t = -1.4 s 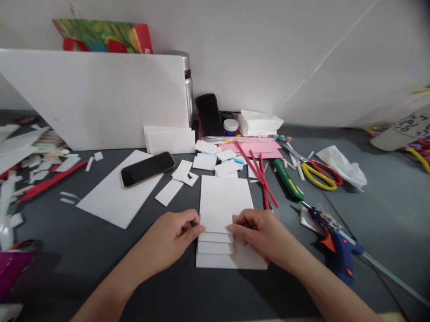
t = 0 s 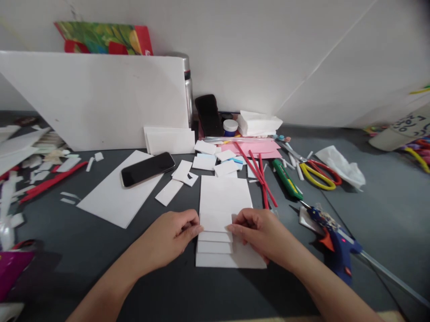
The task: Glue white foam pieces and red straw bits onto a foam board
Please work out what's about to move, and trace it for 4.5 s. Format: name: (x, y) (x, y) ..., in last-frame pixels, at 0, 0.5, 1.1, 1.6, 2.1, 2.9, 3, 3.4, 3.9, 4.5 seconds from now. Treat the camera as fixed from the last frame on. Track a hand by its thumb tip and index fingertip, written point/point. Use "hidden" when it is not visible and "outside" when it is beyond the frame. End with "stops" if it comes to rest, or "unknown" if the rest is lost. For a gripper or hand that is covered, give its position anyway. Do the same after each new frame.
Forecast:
right hand: (229, 225)/(236, 234) (228, 226)/(236, 234) (229, 226)/(236, 234) (228, 225)/(236, 234) (231, 230)/(227, 214) (229, 228)/(225, 215) (229, 228)/(225, 215) (229, 228)/(226, 216) (230, 226)/(228, 215) (228, 223)/(240, 239)

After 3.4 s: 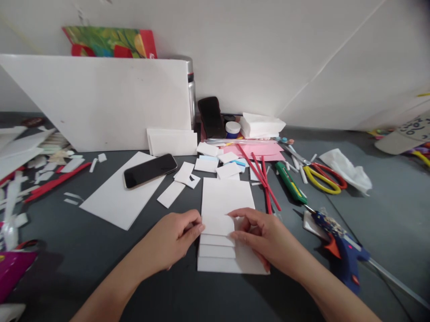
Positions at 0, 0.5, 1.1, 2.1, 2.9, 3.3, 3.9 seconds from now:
left hand: (204, 224)/(197, 237) (204, 221)/(194, 238) (210, 224)/(196, 238) (211, 224)/(196, 238) (211, 224)/(195, 238) (218, 227)/(195, 237) (186, 174)/(188, 172)
right hand: (232, 232)/(228, 219) (233, 229)/(230, 219) (230, 227)/(243, 243) (229, 227)/(241, 242) (227, 230)/(240, 241) (227, 230)/(238, 242) (238, 227)/(252, 247)

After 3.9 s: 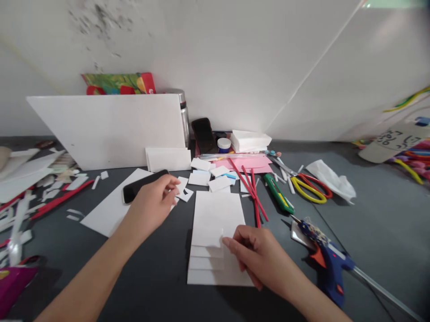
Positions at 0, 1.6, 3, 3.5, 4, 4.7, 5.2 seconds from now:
white foam rectangle: (180, 185) (203, 214) hidden (207, 208) (209, 211) (215, 215) (221, 223)
blue hot glue gun: (328, 251) (357, 256) (382, 209) (278, 215) (278, 228) (282, 227) (283, 223)
small shiny square pad: (300, 233) (300, 233) (309, 232) (299, 226) stops
left hand: (177, 189)/(179, 186) (196, 210)/(204, 201) (294, 254)/(301, 244) (201, 197)/(223, 207) (200, 200)/(223, 204) (207, 208)/(227, 207) (217, 217)/(234, 212)
right hand: (223, 237)/(237, 257) (339, 266)/(345, 272) (378, 214)/(338, 208) (264, 219)/(255, 227) (261, 231)/(252, 240) (248, 227)/(257, 231) (249, 218)/(255, 222)

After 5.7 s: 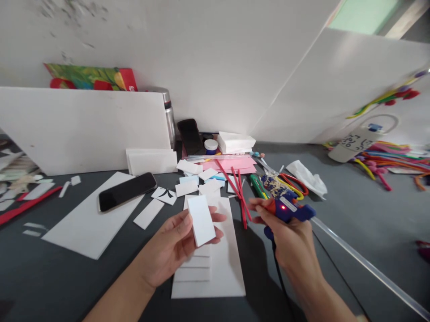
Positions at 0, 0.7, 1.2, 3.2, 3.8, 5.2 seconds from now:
white foam rectangle: (201, 220) (201, 217) (204, 222) (194, 212) (187, 206) (203, 223)
blue hot glue gun: (284, 207) (259, 231) (267, 238) (252, 249) (249, 249) (271, 245)
left hand: (192, 212)/(214, 209) (191, 209)/(212, 210) (199, 213)/(214, 224) (187, 209)/(201, 203) (182, 203)/(194, 196) (197, 220)/(210, 218)
right hand: (257, 202)/(262, 206) (236, 233)/(232, 243) (243, 239)/(242, 254) (233, 259)/(231, 258) (228, 264)/(228, 254) (242, 246)/(246, 264)

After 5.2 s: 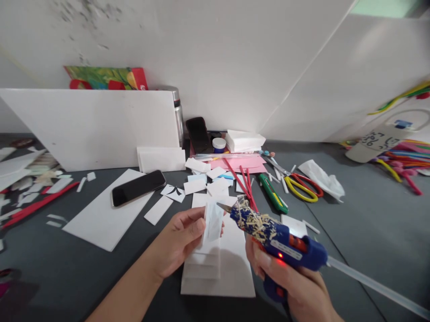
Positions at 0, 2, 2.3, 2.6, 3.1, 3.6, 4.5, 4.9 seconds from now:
white foam rectangle: (213, 222) (201, 209) (196, 203) (191, 199) (187, 196) (189, 197) (213, 221) (210, 220)
blue hot glue gun: (285, 247) hidden hidden (253, 249) (320, 239) (332, 258) (312, 250) (312, 250)
left hand: (208, 218)/(220, 217) (194, 206)/(205, 200) (189, 202)/(200, 196) (182, 197)/(194, 191) (176, 194)/(189, 185) (177, 195)/(193, 188) (206, 235)/(218, 212) (198, 228)/(206, 207)

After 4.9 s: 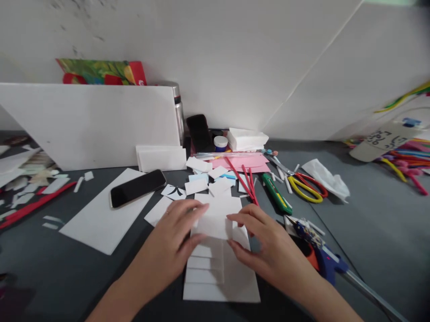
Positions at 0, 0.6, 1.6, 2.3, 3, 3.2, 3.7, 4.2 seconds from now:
white foam rectangle: (212, 224) (207, 232) stops
left hand: (200, 232)/(208, 210) (190, 221)/(182, 241) (193, 227)/(181, 242) (194, 227)/(183, 241) (194, 227)/(184, 242) (194, 227)/(184, 242) (194, 227)/(179, 244) (194, 227)/(183, 242)
right hand: (234, 239)/(225, 221) (223, 245)/(219, 230) (223, 248)/(217, 232) (222, 248)/(218, 231) (222, 247)/(218, 231) (222, 249)/(217, 230) (225, 231)/(235, 249) (219, 235)/(230, 247)

